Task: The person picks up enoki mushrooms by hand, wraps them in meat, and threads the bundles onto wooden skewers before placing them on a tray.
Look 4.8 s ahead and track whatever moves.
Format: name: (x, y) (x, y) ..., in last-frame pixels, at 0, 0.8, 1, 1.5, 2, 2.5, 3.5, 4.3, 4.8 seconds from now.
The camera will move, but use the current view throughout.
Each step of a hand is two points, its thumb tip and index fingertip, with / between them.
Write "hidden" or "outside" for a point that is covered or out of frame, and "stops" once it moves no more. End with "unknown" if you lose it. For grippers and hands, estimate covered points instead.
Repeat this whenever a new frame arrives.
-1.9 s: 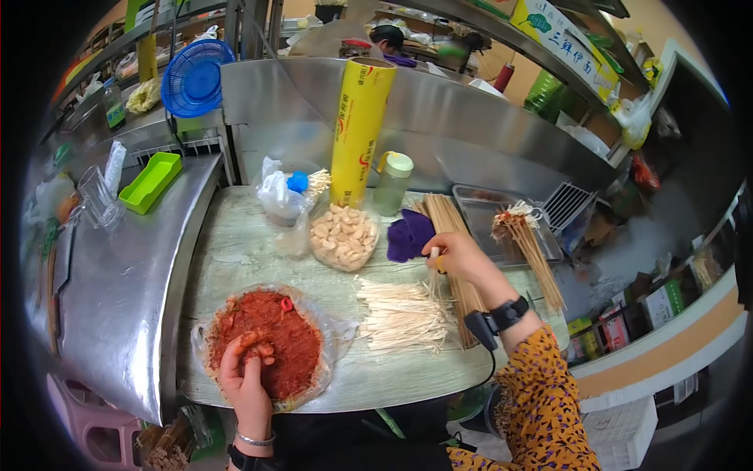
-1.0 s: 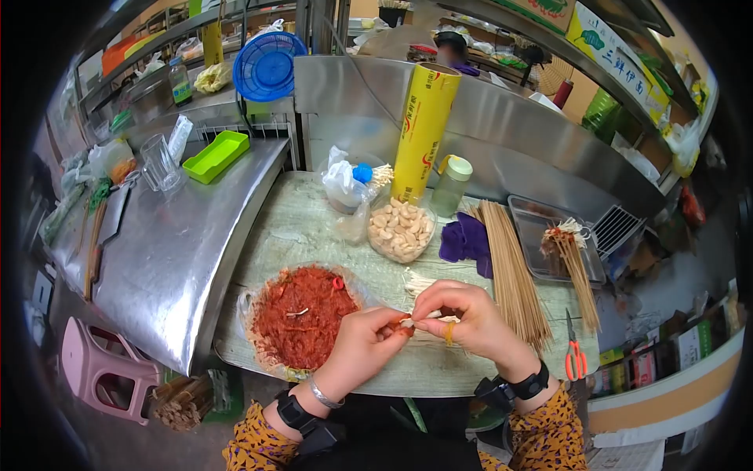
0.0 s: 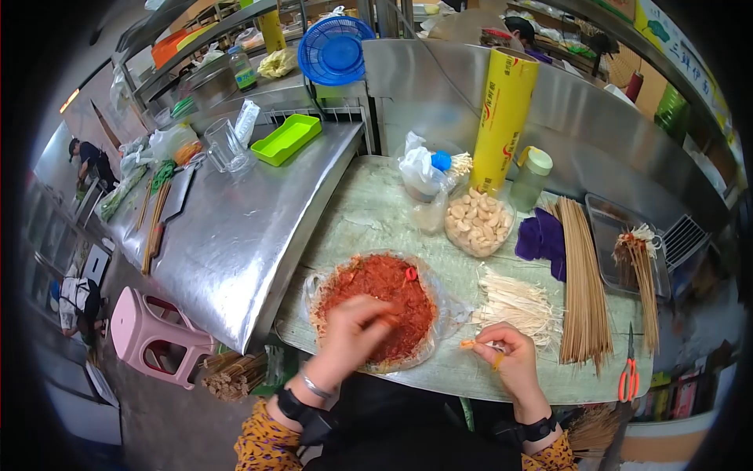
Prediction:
small enoki mushroom bundle: (475, 345) (458, 345) (475, 340) (575, 237) (465, 359) (465, 363) (465, 364) (463, 369) (466, 361)
red marinated meat slice: hidden hidden hidden hidden hidden hidden (367, 288) (370, 300) (379, 304)
left hand: (391, 321)/(395, 310) (432, 343)/(437, 333) (439, 339)/(444, 330) (416, 328)/(420, 317) (342, 312)/(342, 302) (395, 310)/(403, 305) (362, 292)/(372, 285) (369, 305)/(373, 294) (380, 313)/(383, 304)
right hand: (477, 349)/(480, 342) (459, 350)/(459, 336) (480, 344)/(481, 331) (592, 247)/(588, 238) (471, 361)/(473, 355) (468, 367)/(471, 360) (470, 368)/(473, 361) (471, 369)/(472, 363) (474, 363)/(475, 356)

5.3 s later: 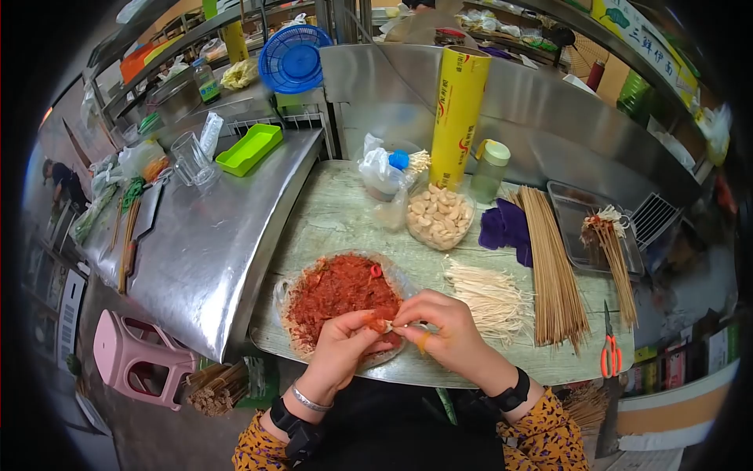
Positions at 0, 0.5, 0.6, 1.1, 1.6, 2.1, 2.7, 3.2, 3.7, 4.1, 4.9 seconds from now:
small enoki mushroom bundle: (393, 325) (395, 315) (391, 315) (389, 314) (384, 293) (380, 292) (388, 301) (390, 299) (387, 302) (354, 281) (354, 281)
red marinated meat slice: (378, 324) (374, 320) (376, 319) (378, 319) (371, 303) (371, 303) (376, 312) (377, 309) (378, 312) (354, 297) (353, 296)
pair of wooden skewers: hidden hidden hidden hidden (582, 247) (485, 315) (474, 278) (486, 278) (492, 274) (469, 340) (426, 380)
left hand: (376, 326)/(387, 316) (372, 321)/(378, 314) (372, 320)/(377, 314) (370, 319)/(374, 308) (359, 309)/(361, 298) (359, 308)/(361, 294) (364, 316)/(367, 303) (367, 315)/(371, 296) (364, 315)/(372, 302) (342, 304)/(347, 287) (343, 303)/(347, 288)
right hand: (403, 332)/(403, 325) (518, 265)/(519, 257) (542, 262)/(547, 255) (561, 269)/(566, 275) (566, 252)/(560, 259) (441, 329)/(431, 326) (464, 271)/(444, 276) (462, 275)/(445, 284) (459, 274)/(442, 284) (448, 323)/(431, 324) (393, 346)/(384, 336)

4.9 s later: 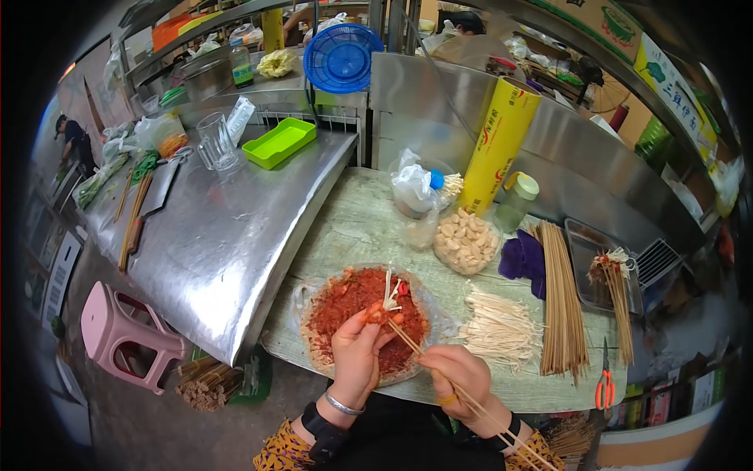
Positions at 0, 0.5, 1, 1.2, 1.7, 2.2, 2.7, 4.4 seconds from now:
small enoki mushroom bundle: (389, 299) (385, 289) (606, 260) stops
red marinated meat slice: (384, 313) (369, 301) (596, 259) stops
pair of wooden skewers: (473, 404) (507, 354) (614, 303) (606, 301) stops
small enoki mushroom bundle: hidden hidden hidden hidden hidden (537, 289) (567, 311) (514, 305)
left hand: (376, 320)/(380, 304) (352, 314)/(354, 291) (371, 319)/(368, 294) (371, 320)/(365, 294) (373, 324)/(373, 305) stops
right hand: (431, 368)/(424, 359) (519, 359)/(508, 353) (623, 296)/(618, 292) (611, 296)/(603, 293) (494, 314)/(492, 308) (535, 294)/(537, 288) (571, 288)/(567, 287) (507, 300)/(508, 295)

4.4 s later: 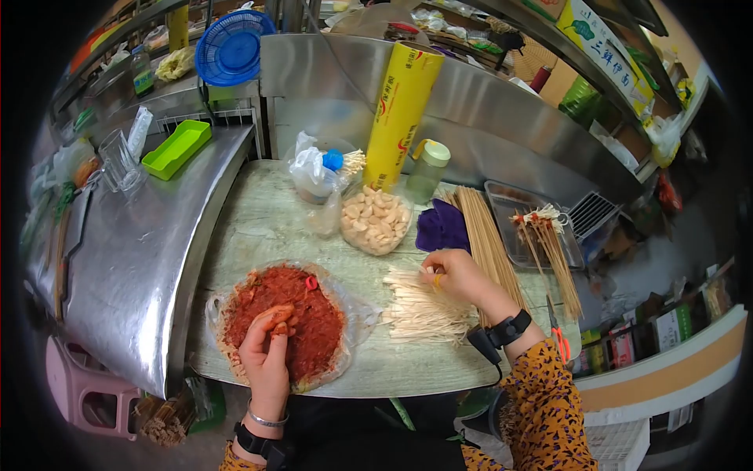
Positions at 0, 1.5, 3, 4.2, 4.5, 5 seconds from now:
small enoki mushroom bundle: (435, 280) (498, 257) (435, 313) (371, 341) (376, 343) (376, 348)
right hand: (426, 277)/(428, 271) (517, 251)/(517, 245) (441, 311)/(440, 302) (381, 351)/(380, 340) (365, 358)/(362, 317) (381, 345)/(380, 339)

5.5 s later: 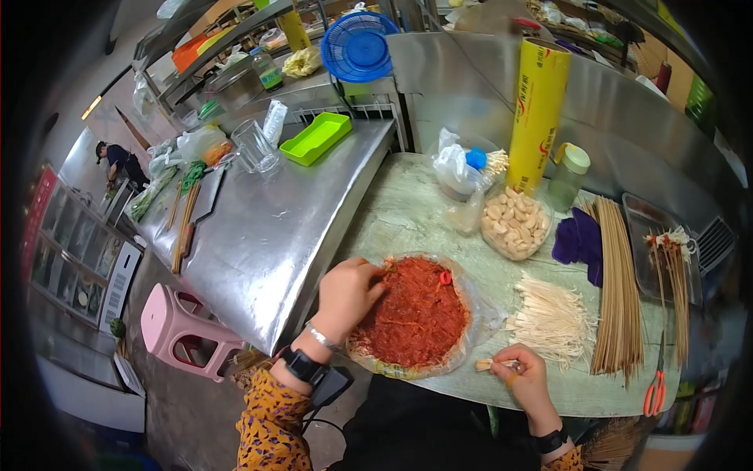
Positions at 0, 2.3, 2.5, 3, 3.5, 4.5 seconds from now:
small enoki mushroom bundle: (489, 364) hidden (488, 368) (488, 371) (435, 354) (459, 326)
red marinated meat slice: hidden hidden hidden (405, 309) (431, 338) (436, 329)
left hand: (381, 284)/(379, 274) (375, 319)/(385, 304) (381, 324)/(386, 310) (406, 323)/(408, 310) (420, 334)/(438, 334) (434, 333)/(436, 323)
right hand: (492, 370)/(498, 364) (497, 369)/(499, 360) (496, 370)/(498, 361) (494, 377)/(497, 371) (450, 364)/(452, 357) (624, 291)/(629, 293)

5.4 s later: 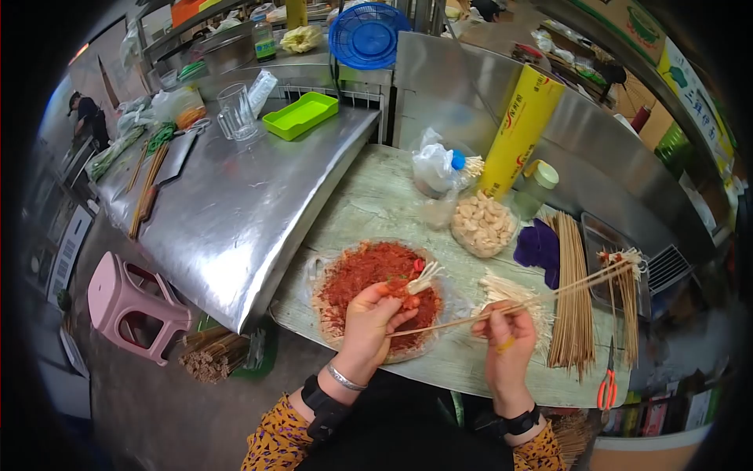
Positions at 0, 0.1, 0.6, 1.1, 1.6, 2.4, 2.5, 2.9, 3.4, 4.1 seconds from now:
small enoki mushroom bundle: (424, 279) (424, 283) (435, 300) (424, 289) (414, 284) (410, 273) (411, 273) (418, 278) (417, 277) (416, 284)
red marinated meat slice: (400, 291) (400, 294) (412, 304) (404, 295) (398, 293) (393, 287) (394, 287) (397, 291) (399, 290) (400, 299)
pair of wooden skewers: (512, 309) (512, 313) (544, 312) (538, 326) (528, 332) (504, 371) (500, 382) (464, 377) (449, 364) (443, 370)
left hand: (397, 297)/(400, 286) (398, 300)/(400, 288) (405, 312)/(411, 296) (402, 305)/(407, 290) (393, 301)/(398, 286) (391, 300)/(393, 282) (391, 300)/(394, 283) (392, 298)/(395, 285) (385, 296)/(388, 283) (381, 293)/(389, 288)
right hand: (498, 312)/(494, 311) (491, 317)/(485, 315) (520, 298)/(497, 302) (513, 311)/(493, 311) (501, 318)/(483, 314) (477, 338)/(464, 331) (463, 346)/(454, 337) (443, 352)/(441, 337) (439, 355)/(436, 343) (427, 349)/(427, 335)

